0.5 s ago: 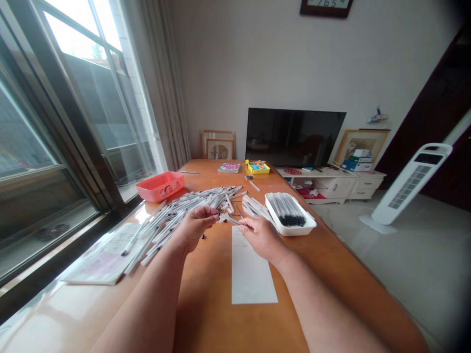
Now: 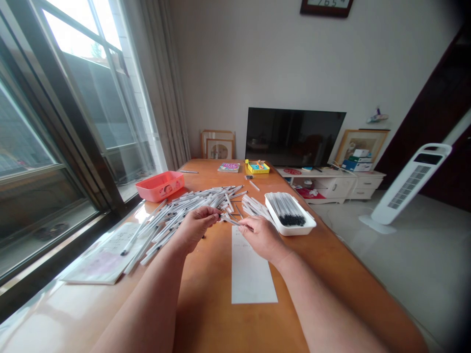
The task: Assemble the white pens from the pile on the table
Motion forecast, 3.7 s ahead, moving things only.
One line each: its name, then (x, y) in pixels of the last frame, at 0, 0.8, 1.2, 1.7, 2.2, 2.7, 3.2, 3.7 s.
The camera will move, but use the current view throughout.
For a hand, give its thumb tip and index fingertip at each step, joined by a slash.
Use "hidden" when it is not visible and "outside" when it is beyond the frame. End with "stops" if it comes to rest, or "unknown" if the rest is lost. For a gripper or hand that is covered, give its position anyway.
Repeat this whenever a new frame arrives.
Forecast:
left hand: (221, 219)/(219, 216) (219, 210)/(220, 211) stops

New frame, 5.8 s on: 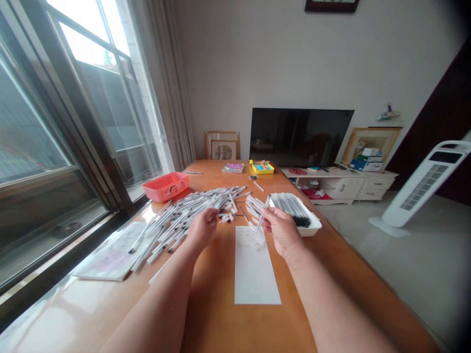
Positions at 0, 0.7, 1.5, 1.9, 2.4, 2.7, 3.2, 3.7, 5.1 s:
white pen: (262, 216) (264, 214) (263, 215) (258, 212) (254, 212) (254, 212) (253, 213) (252, 214) (292, 195)
right hand: (261, 209)/(263, 214) (263, 207)/(263, 213) (262, 208)/(263, 214) (261, 209)/(265, 210) (258, 209)/(261, 209) (256, 210)/(258, 209) (256, 210)/(258, 210) (255, 210)/(257, 211) (298, 202)/(301, 203)

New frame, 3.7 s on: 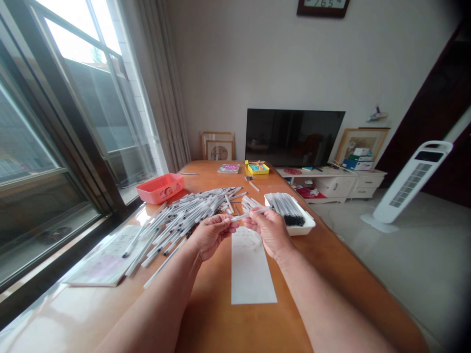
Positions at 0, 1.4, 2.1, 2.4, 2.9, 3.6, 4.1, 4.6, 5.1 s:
white pen: (248, 215) (286, 195) (281, 206) hidden hidden hidden hidden hidden hidden
left hand: (232, 220)/(234, 221) (217, 210)/(216, 210) (216, 210)/(216, 209) (211, 208)/(211, 207) (205, 206)/(204, 206) (203, 206)/(202, 207) (204, 208)/(204, 208) (204, 207)/(203, 208) (209, 209)/(207, 211)
right hand: (251, 211)/(252, 211) (293, 202)/(295, 203) (285, 213)/(282, 213) (284, 209)/(283, 208) (263, 214)/(261, 216) (245, 228)/(242, 223) (238, 230)/(239, 229) (245, 222)/(243, 218) (243, 224)/(247, 224)

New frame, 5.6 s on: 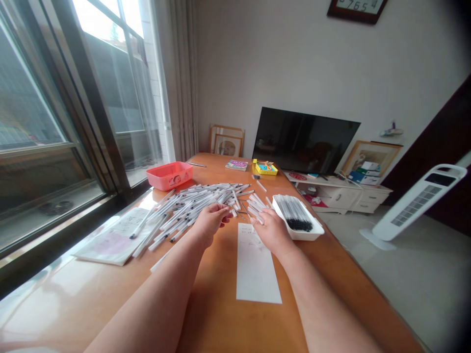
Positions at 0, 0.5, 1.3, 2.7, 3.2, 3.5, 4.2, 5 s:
white pen: (224, 212) (229, 214) (227, 212) (241, 219) (248, 223) (254, 218) (242, 211) (248, 216)
thin ink refill: hidden (243, 223) (244, 212) (267, 213) (266, 217) hidden hidden hidden
left hand: (233, 208)/(231, 211) (227, 205)/(227, 204) (233, 208)/(233, 213) (235, 224)/(234, 230) (239, 232)/(243, 235) (246, 235)/(250, 233) (243, 215)/(245, 214) (207, 231)/(209, 230)
right hand: (253, 219)/(254, 217) (244, 226)/(236, 220) (247, 223)/(247, 223) (288, 209)/(291, 205) (281, 208)/(285, 206) (267, 208)/(268, 207) unknown

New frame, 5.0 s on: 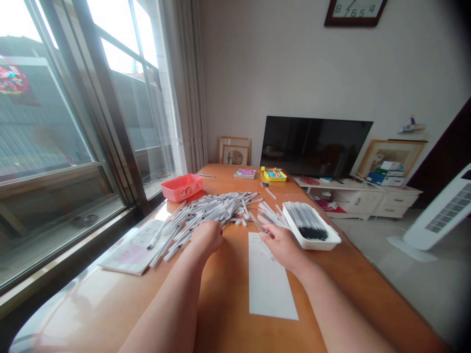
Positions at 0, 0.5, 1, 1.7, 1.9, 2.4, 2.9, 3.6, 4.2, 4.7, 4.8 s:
left hand: (218, 241)/(220, 240) (221, 240)/(227, 240) (223, 240)/(226, 240) (238, 218)/(238, 218) (239, 216)/(237, 216) (240, 218)/(238, 217) (241, 218)/(239, 219) (242, 217)/(242, 215) (240, 213)/(242, 213) stops
right hand: (262, 235)/(258, 234) (261, 235)/(257, 233) (260, 236)/(257, 236) (258, 237)/(253, 236) (259, 236)/(253, 235) (259, 236)/(254, 235) (259, 237)/(254, 235) (260, 231)/(260, 245) (260, 229)/(261, 246) (257, 229)/(257, 244) (257, 229)/(257, 244)

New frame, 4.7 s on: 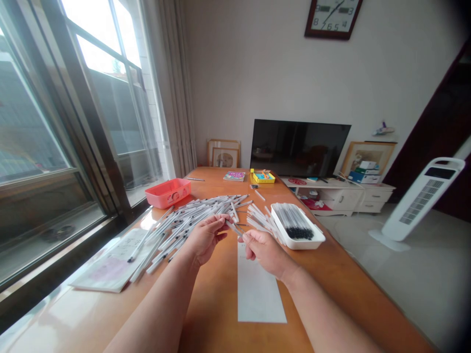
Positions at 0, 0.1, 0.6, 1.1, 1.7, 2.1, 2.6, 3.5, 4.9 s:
white pen: (238, 231) (238, 231) (237, 229) (238, 229) (237, 226) (238, 225) (239, 228) (259, 229) (261, 224)
left hand: (227, 218)/(228, 219) (227, 217)/(228, 218) (225, 216)/(230, 213) (226, 216)/(231, 216) (220, 214)/(222, 212) (220, 214)/(223, 210) (221, 213)/(223, 211) (232, 234)/(235, 221) (249, 233)/(246, 235)
right hand: (244, 234)/(244, 249) (244, 234)/(244, 249) (244, 232)/(245, 251) (245, 232)/(244, 249) (245, 234)/(248, 232) (250, 227)/(246, 239) (248, 231)/(246, 241) (256, 223)/(255, 230) (258, 221)/(260, 223)

